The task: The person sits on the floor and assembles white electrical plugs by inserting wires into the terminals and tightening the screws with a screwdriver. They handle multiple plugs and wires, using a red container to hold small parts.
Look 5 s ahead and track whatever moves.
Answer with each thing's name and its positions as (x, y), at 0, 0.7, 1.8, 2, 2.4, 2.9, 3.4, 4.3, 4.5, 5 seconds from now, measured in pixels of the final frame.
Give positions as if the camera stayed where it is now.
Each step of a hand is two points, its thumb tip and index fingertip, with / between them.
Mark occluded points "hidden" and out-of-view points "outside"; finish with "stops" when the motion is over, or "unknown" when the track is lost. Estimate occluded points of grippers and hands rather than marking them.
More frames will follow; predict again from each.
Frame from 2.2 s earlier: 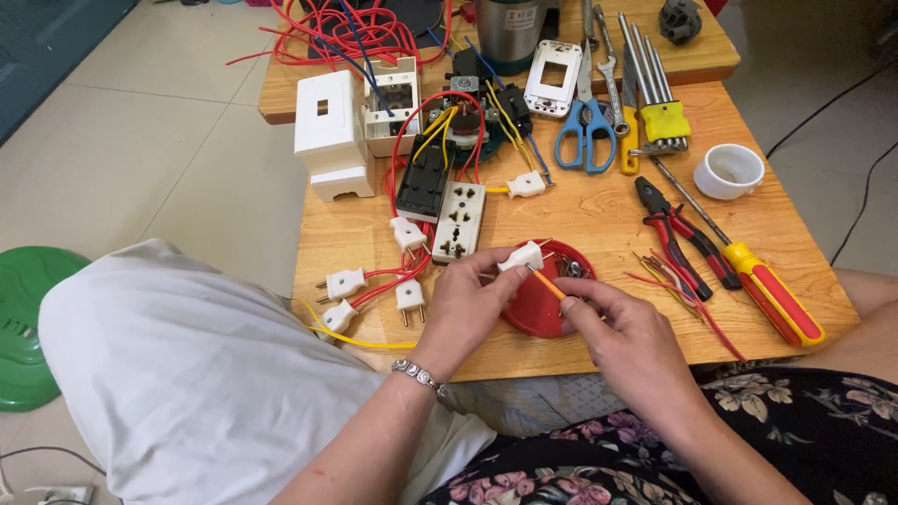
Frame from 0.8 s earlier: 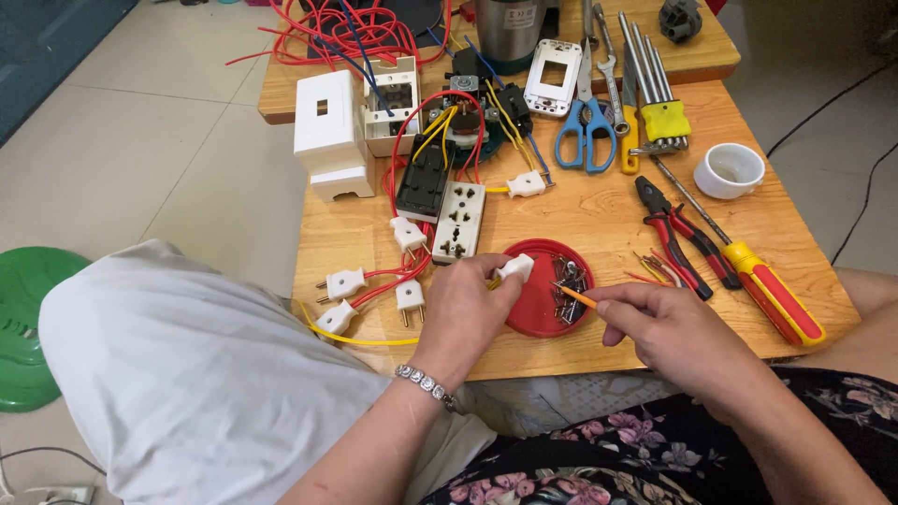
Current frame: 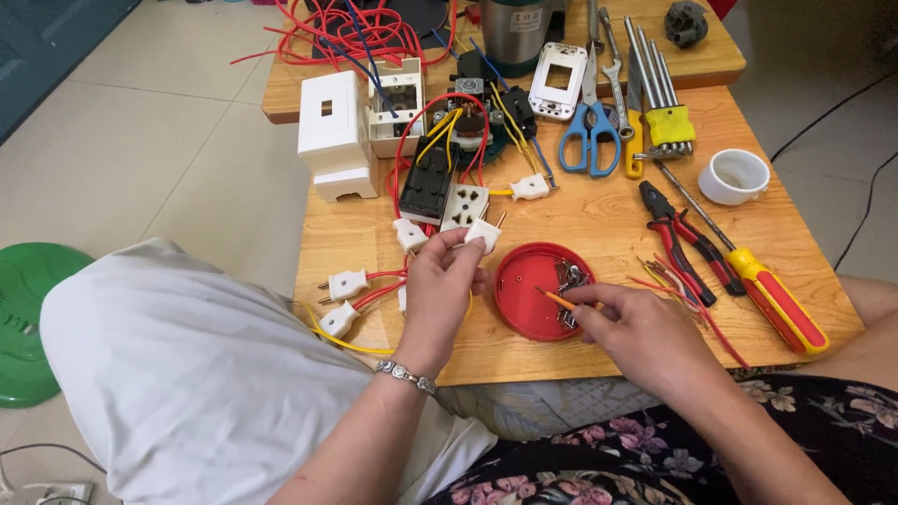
small orange screwdriver: (564, 303) (575, 260) (573, 251) (573, 251) (585, 250) (694, 230) (640, 210) (510, 287) hidden hidden
white plug casing half: (483, 234) (495, 240) (543, 256) (544, 255) (547, 264) (652, 248) (628, 244) stops
white plug casing half: (484, 240) (497, 245) (542, 262) (542, 260) (515, 253) (495, 268) (486, 266) (496, 256) (496, 258) hidden
yellow wire pair: (382, 351) (390, 351) (394, 358) (393, 357) (490, 327) (480, 333) (483, 330) (498, 332) (499, 332) (497, 350)
brass plug pin: (501, 219) (513, 222) (558, 242) (558, 242) (536, 238) (506, 245) (492, 240) (501, 238) (497, 238) (476, 246)
brass plug pin: hidden hidden hidden hidden (518, 228) (495, 233) (471, 238) (485, 237) (476, 241) (456, 252)
left hand: (478, 244)/(475, 236) (478, 249)/(484, 235) (532, 272)/(531, 243) (532, 272)/(528, 246) (494, 258)/(506, 253) (495, 252)/(511, 256) (481, 249)/(503, 247) (480, 248)/(497, 245) (482, 243)/(494, 248) (470, 246)/(494, 251)
right hand: (582, 321)/(570, 306) (581, 288)/(581, 255) (532, 261)/(540, 255) (532, 261)/(542, 254) (544, 260)/(551, 241) (658, 252)/(666, 247) (638, 219)/(628, 197) (518, 300)/(499, 271) (515, 301)/(489, 275) (505, 307)/(477, 280)

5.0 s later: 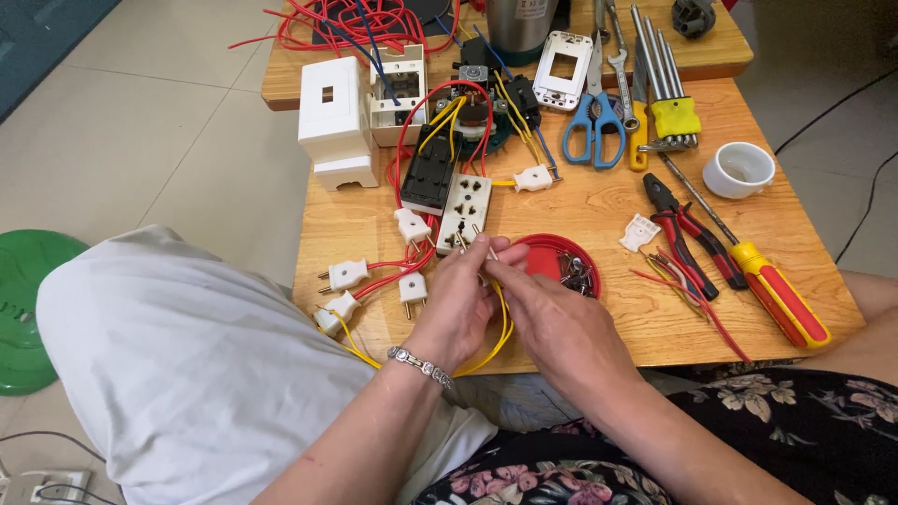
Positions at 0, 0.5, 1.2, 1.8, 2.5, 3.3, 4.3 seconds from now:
small orange screwdriver: hidden hidden hidden (561, 239) (570, 243) (553, 258) (679, 229)
white plug casing half: hidden hidden hidden (515, 264) (516, 272) (513, 276) (613, 235)
yellow wire pair: (500, 341) (497, 341) (487, 341) (500, 355) (496, 362) (494, 361) (491, 355)
brass plug pin: (480, 236) (474, 231) (465, 224) (484, 236) (509, 251) (500, 251) (503, 242)
left hand: (475, 235)/(498, 241) (465, 235)/(489, 239) (467, 226)/(480, 227) (505, 211)/(551, 237) (478, 206)/(527, 223) (480, 212)/(524, 226) (512, 257)/(502, 241)
right hand: (509, 296)/(482, 269) (510, 293)/(482, 259) (549, 299)/(525, 282) (523, 257)/(528, 241) (541, 258)/(540, 251) (519, 275)/(521, 265) (647, 241)/(649, 236)

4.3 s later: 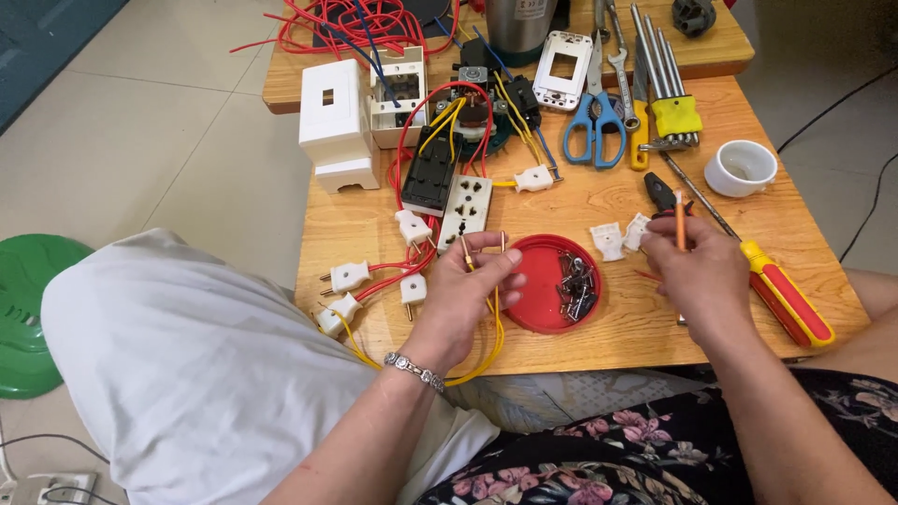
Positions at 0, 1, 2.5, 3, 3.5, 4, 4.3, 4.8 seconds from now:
small orange screwdriver: (681, 229) (607, 240) (543, 282) (539, 278) (540, 279) (556, 287) (563, 289) (567, 289)
left hand: (512, 258)/(502, 242) (492, 239)/(495, 240) (501, 253)/(507, 253) (502, 255)/(507, 258) stops
right hand: (648, 241)/(650, 235) (603, 272)/(596, 225) (562, 300)/(549, 285) (563, 303)/(541, 281) (567, 303)/(547, 282) (573, 312)/(550, 284) stops

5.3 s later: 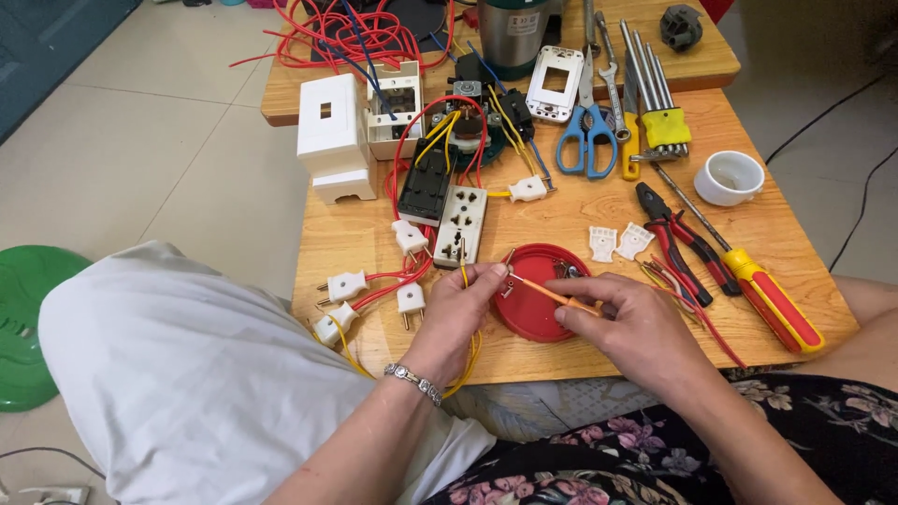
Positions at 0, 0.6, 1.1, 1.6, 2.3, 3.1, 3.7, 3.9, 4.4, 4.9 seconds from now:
right hand: (564, 323)/(551, 292) (571, 326)/(556, 293) (574, 325)/(563, 289) (569, 325)/(571, 301) (580, 327)/(592, 306) (595, 310)/(594, 321) (593, 310)/(588, 318) (591, 308)/(584, 305) (594, 308)/(586, 315) (594, 298)/(573, 304)

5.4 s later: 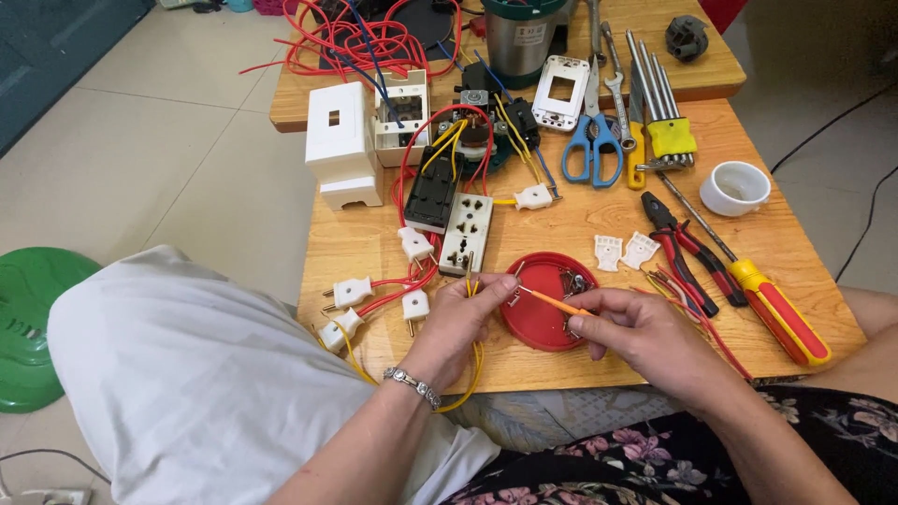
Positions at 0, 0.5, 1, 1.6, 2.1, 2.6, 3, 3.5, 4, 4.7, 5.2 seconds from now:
small orange screwdriver: (568, 309) (563, 306) (581, 269) (568, 268) (562, 270) (549, 257) (558, 252) (573, 242) (557, 248) (546, 279) (535, 292)
yellow wire pair: (474, 379) (473, 379) (471, 383) (470, 375) (474, 376) (503, 297) (513, 297) (493, 326) (503, 285) (461, 372) (468, 373)
brass plug pin: (518, 271) (516, 268) (528, 282) (541, 298) (523, 309) stops
brass plug pin: (469, 264) (467, 263) (460, 260) (451, 257) (457, 258) (491, 264) (522, 270) (548, 258) (522, 254) (491, 249) (490, 252)
left hand: (519, 278)/(516, 283) (508, 283)/(510, 286) (528, 291)/(527, 288) (492, 276)/(494, 267) (501, 282)/(502, 271) (528, 307)/(528, 299) (546, 312)/(545, 295) (491, 256)/(508, 271) (532, 291)/(525, 273) (484, 256)/(492, 251) (484, 256)/(496, 259)
right hand: (577, 327)/(563, 309) (575, 323)/(559, 316) (555, 281)/(553, 276) (551, 287)/(556, 291) (548, 289)/(551, 297) (520, 275)/(520, 263) (526, 270)/(523, 265) (545, 263)/(545, 258) (539, 275)/(540, 281) (554, 301)/(544, 277) (556, 313)/(545, 307)

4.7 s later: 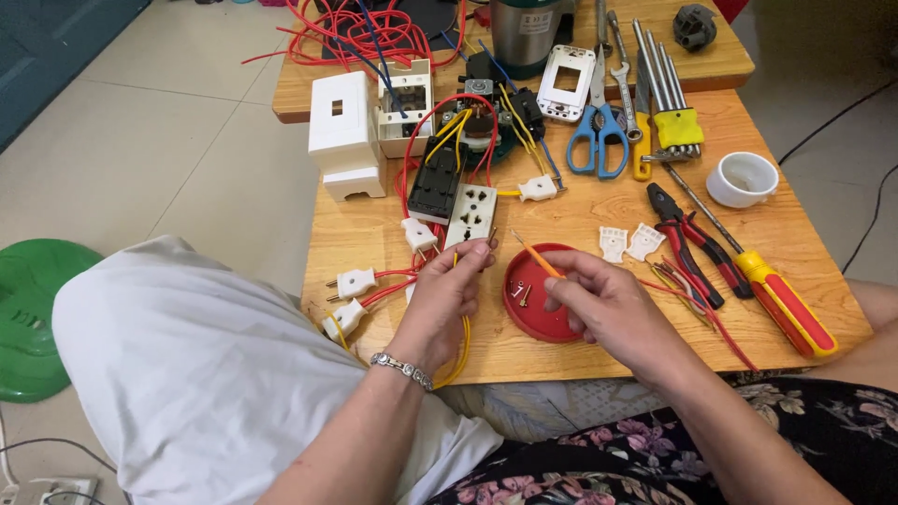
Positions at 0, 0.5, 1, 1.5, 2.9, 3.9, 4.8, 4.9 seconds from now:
small orange screwdriver: (547, 267) (536, 280) (533, 280) (538, 285) (517, 279) (589, 259) (583, 287) (583, 287)
yellow wire pair: (462, 359) (469, 360) (470, 360) (466, 364) (465, 365) (471, 360) (482, 355) (478, 357)
left hand: (485, 244)/(494, 238) (485, 243)/(498, 247) (490, 247)/(502, 251) (496, 250)/(499, 258) (487, 256)/(499, 262) (491, 256)/(495, 248) stops
right hand: (555, 288)/(545, 266) (557, 301)/(546, 294) (553, 301)/(539, 296) (546, 304)/(538, 299) (539, 306)/(531, 279) (590, 273)/(594, 266) (610, 255)/(621, 245) (675, 249)/(683, 239)

